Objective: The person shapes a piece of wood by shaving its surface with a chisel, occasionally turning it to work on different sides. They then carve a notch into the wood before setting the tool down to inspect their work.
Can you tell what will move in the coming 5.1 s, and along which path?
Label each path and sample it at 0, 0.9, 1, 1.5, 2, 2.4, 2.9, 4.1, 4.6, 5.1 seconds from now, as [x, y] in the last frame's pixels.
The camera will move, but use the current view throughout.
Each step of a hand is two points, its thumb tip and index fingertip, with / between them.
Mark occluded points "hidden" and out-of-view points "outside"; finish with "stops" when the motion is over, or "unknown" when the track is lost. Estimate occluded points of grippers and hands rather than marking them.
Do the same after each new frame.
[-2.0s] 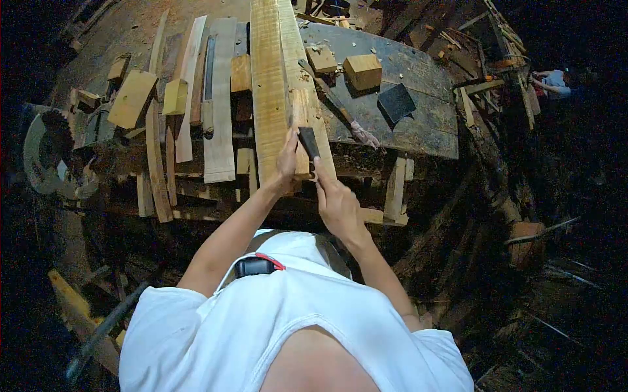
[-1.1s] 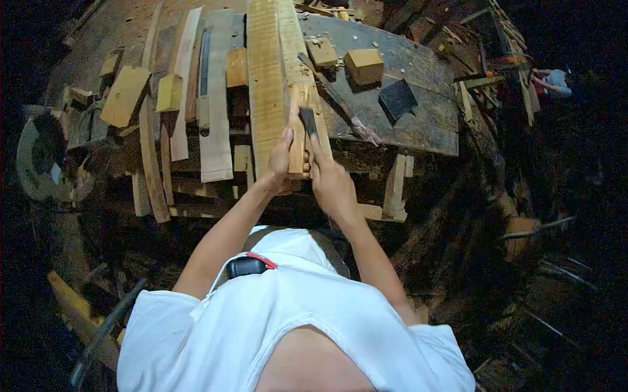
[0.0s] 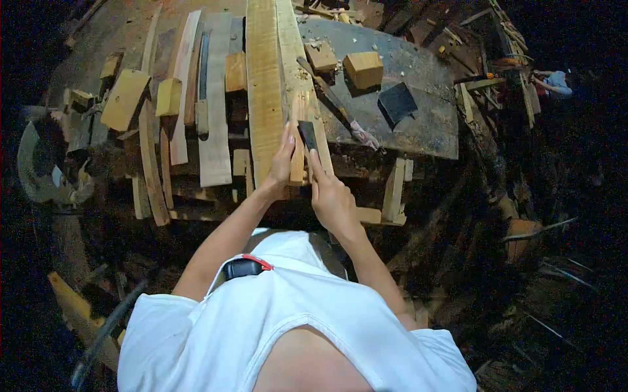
wide flat chisel: [312, 149] [310, 124] [310, 114] [308, 144] [306, 133] [310, 117] [309, 128] [308, 137] [309, 130] [310, 101]
left hand: [289, 138]/[296, 129] [292, 132]/[294, 122] [289, 128]/[290, 116] [288, 128]/[287, 115] [285, 129]/[301, 131] [286, 129]/[300, 126] [289, 129]/[295, 118] [284, 123]/[298, 121] [284, 127]/[297, 120] [284, 123]/[304, 136]
right hand: [315, 178]/[316, 150] [312, 154]/[314, 129] [310, 140]/[313, 115] [311, 171]/[310, 143] [310, 166]/[309, 136] [310, 149]/[313, 121] [313, 156]/[313, 129] [309, 167]/[310, 139] [309, 160]/[313, 130] [311, 128]/[313, 101]

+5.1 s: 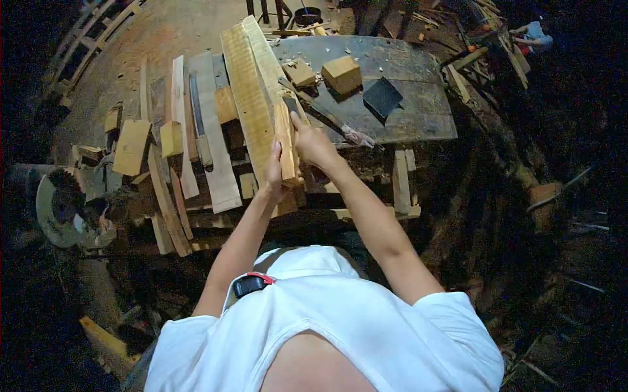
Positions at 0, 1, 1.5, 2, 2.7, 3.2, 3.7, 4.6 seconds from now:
wide flat chisel: [294, 115] [290, 139] [297, 119] [297, 140] [300, 139] [306, 147] [312, 178] [305, 172]
left hand: [276, 140]/[297, 148] [271, 149]/[292, 149] [280, 151]/[296, 153] [272, 147]/[285, 141] [272, 152]/[295, 151] [278, 149]/[297, 147] [284, 143]/[283, 133] [279, 147]/[279, 135]
right hand: [300, 139]/[298, 114] [296, 161]/[291, 135] [299, 146]/[296, 121] [303, 165]/[298, 138] [299, 152]/[303, 132] [310, 166]/[314, 135] [324, 211]/[324, 183] [317, 204]/[314, 179]

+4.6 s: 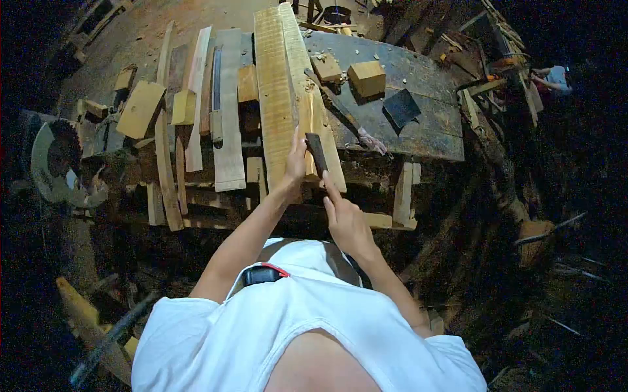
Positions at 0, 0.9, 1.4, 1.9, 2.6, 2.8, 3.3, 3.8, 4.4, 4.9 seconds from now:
short wooden workpiece: [311, 130] [309, 138] [311, 136] [316, 141] [314, 137] [313, 135] [314, 139] [312, 132] [310, 157] [319, 121]
wide flat chisel: [322, 166] [323, 129] [323, 111] [328, 133] [332, 133] [331, 120] [333, 122] [335, 114] [375, 121] [372, 148]
left hand: [296, 136]/[297, 125] [304, 136]/[304, 124] [303, 136]/[302, 123] [311, 140]/[303, 124] [304, 131]/[298, 118] [312, 136]/[303, 126] [313, 137]/[306, 121] [302, 133]/[301, 123] [249, 118]/[299, 144] [317, 117]/[332, 122]
right hand: [328, 199]/[329, 175] [326, 156]/[327, 138] [324, 135]/[327, 117] [329, 156]/[330, 136] [333, 158]/[335, 138] [330, 142]/[333, 123] [333, 144]/[335, 125] [335, 125]/[341, 113] [370, 139]/[361, 132] [353, 156]/[357, 149]

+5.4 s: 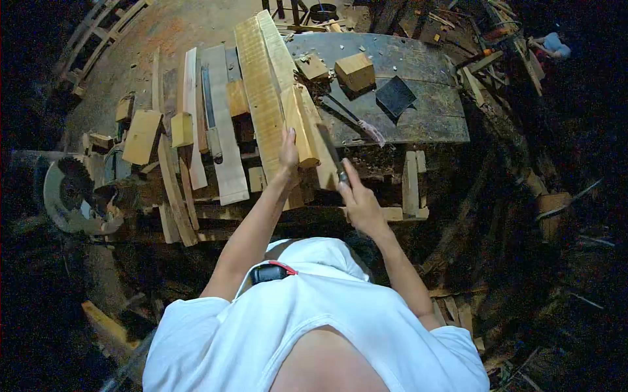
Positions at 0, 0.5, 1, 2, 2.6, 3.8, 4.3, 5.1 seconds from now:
short wooden workpiece: [300, 125] [304, 125] [300, 129] [300, 130] [296, 124] [320, 183] [328, 153] [302, 130]
wide flat chisel: [336, 162] [317, 150] [309, 141] [311, 159] [308, 161] [375, 132] [345, 163] [317, 164]
left hand: [290, 125]/[296, 123] [288, 128]/[286, 119] [290, 132]/[286, 121] [285, 132]/[286, 124] [279, 128]/[285, 121] [295, 167]/[316, 174] [315, 146]/[337, 156] [296, 145]/[308, 151]
right hand: [343, 185]/[350, 160] [329, 180]/[326, 156] [319, 168]/[317, 146] [321, 192]/[320, 164] [318, 194]/[315, 165] [368, 139]/[364, 136] [331, 175]/[337, 162] [323, 187]/[328, 159]

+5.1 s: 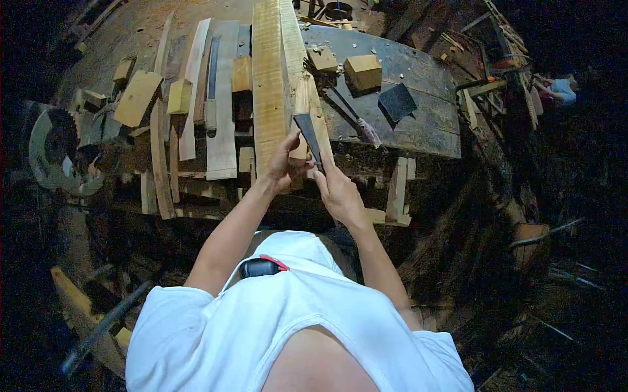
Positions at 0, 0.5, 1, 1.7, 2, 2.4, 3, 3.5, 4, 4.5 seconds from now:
wide flat chisel: [315, 151] [321, 156] [317, 144] [318, 117] [316, 107] [316, 107] [319, 125] [322, 131] [321, 115] [317, 104]
left hand: [296, 130]/[306, 138] [295, 127]/[294, 119] [296, 128]/[293, 118] [301, 130]/[300, 122] stops
right hand: [318, 175]/[327, 149] [328, 188]/[332, 160] [323, 176]/[324, 149] [322, 146]/[323, 124] [320, 137]/[321, 119] [320, 137]/[322, 117] [325, 155]/[324, 133] [327, 161]/[328, 138] [328, 144]/[328, 124] [320, 127]/[322, 111]

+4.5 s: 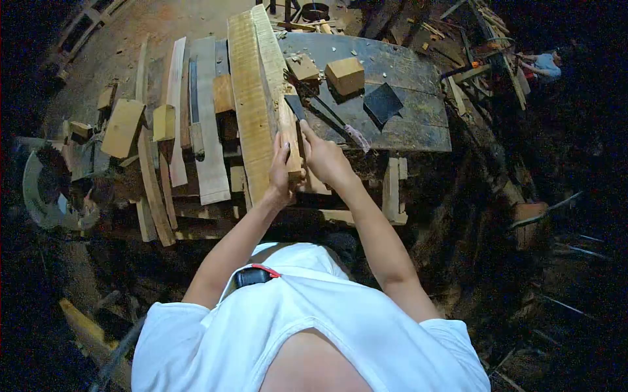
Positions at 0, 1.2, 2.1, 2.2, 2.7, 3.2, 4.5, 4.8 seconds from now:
short wooden workpiece: [289, 135] [284, 134] [277, 125] [277, 125] [269, 141] [291, 158] [294, 146] [295, 146]
wide flat chisel: [301, 119] [296, 142] [291, 158] [295, 170] [308, 123] [348, 143] [311, 167] [307, 142]
left hand: [288, 147]/[285, 136] [274, 141]/[296, 141] [262, 132]/[287, 140] [262, 132]/[284, 135] [244, 149]/[266, 150] [220, 141]/[267, 152] [289, 142]/[283, 129] [286, 142]/[281, 130]
right hand: [306, 142]/[307, 125] [306, 174]/[303, 149] [303, 195]/[300, 164] [307, 203]/[304, 172] [306, 137]/[308, 118] [348, 151]/[344, 146] [319, 196]/[320, 171] [313, 168]/[314, 147]

